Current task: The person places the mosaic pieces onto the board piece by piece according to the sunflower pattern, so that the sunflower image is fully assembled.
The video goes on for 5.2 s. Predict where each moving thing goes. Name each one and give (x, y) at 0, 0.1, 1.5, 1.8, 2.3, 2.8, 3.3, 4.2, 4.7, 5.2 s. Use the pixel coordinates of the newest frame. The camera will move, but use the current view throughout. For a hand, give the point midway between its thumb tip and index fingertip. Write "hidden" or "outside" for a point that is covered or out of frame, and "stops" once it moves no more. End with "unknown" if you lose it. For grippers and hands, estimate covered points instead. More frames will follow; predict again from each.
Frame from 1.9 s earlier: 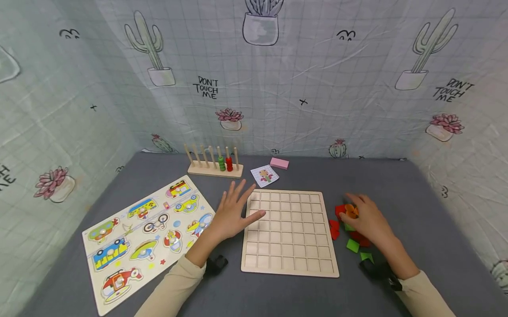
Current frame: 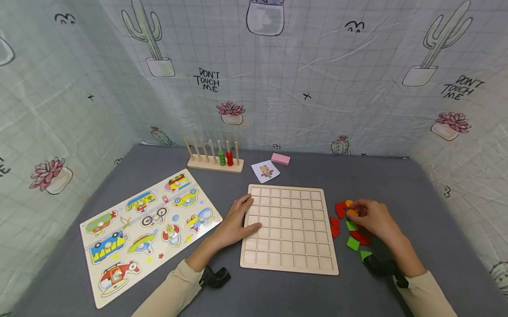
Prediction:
orange square tile: (352, 213) (352, 213) (306, 204) (296, 202) (288, 202) stops
right hand: (349, 214) (348, 213) (301, 205) (291, 204) (283, 204) (282, 205) (294, 201) (327, 202) (339, 207) (341, 208)

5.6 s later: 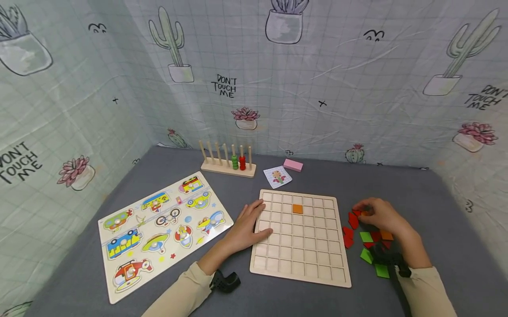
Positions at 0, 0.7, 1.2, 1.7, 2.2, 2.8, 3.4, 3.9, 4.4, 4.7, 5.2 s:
red triangle tile: (357, 212) (344, 210) (324, 209) (312, 210) (307, 210) stops
right hand: (356, 216) (341, 213) (321, 212) (309, 213) (307, 211) (306, 210) (325, 208) (343, 209) stops

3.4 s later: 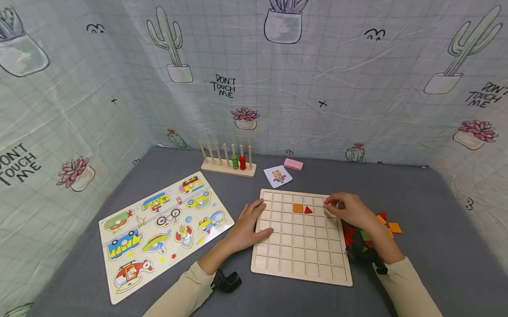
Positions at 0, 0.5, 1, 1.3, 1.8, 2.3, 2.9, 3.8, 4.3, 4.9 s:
red triangle tile: (352, 215) (352, 215) (351, 213) (350, 211) (349, 209) (332, 206) (306, 206) (289, 206) stops
right hand: (325, 207) (343, 209) (347, 214) (344, 214) (344, 212) (327, 210) (302, 209) (287, 209) stops

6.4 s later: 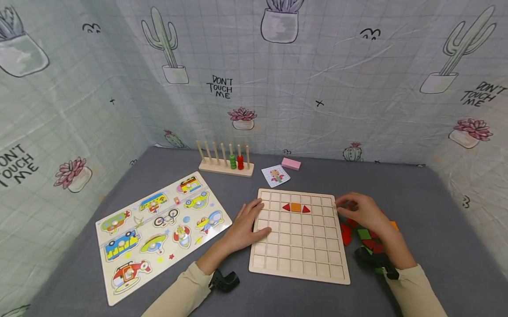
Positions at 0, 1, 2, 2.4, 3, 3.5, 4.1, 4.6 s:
orange circle tile: (363, 212) (363, 212) (347, 210) (334, 212) (310, 217) (299, 220) stops
right hand: (336, 208) (359, 213) (343, 212) (329, 215) (306, 219) (295, 223) (292, 221) (302, 220)

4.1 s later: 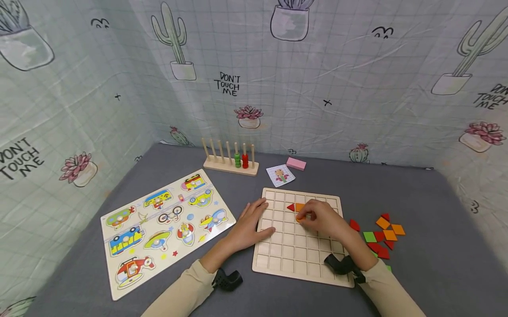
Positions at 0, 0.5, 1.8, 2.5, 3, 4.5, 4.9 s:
orange square tile: (383, 223) (383, 223) hidden (382, 222) (376, 220) (318, 222) (313, 220)
right hand: (297, 222) (307, 220) (369, 221) (378, 223) (371, 222) (313, 225) (311, 224)

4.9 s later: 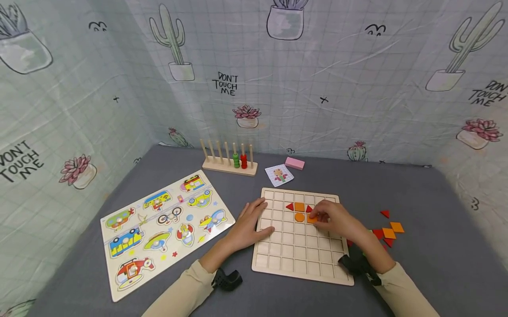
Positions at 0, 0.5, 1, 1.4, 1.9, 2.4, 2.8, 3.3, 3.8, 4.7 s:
orange square tile: (398, 227) (398, 227) (398, 227) (397, 227) (397, 227) (397, 227) (396, 224) (397, 223) (380, 219) (334, 212)
right hand: (310, 222) (309, 223) (333, 219) (361, 219) (383, 221) (396, 227) (395, 225) (394, 223) (377, 221) (328, 215)

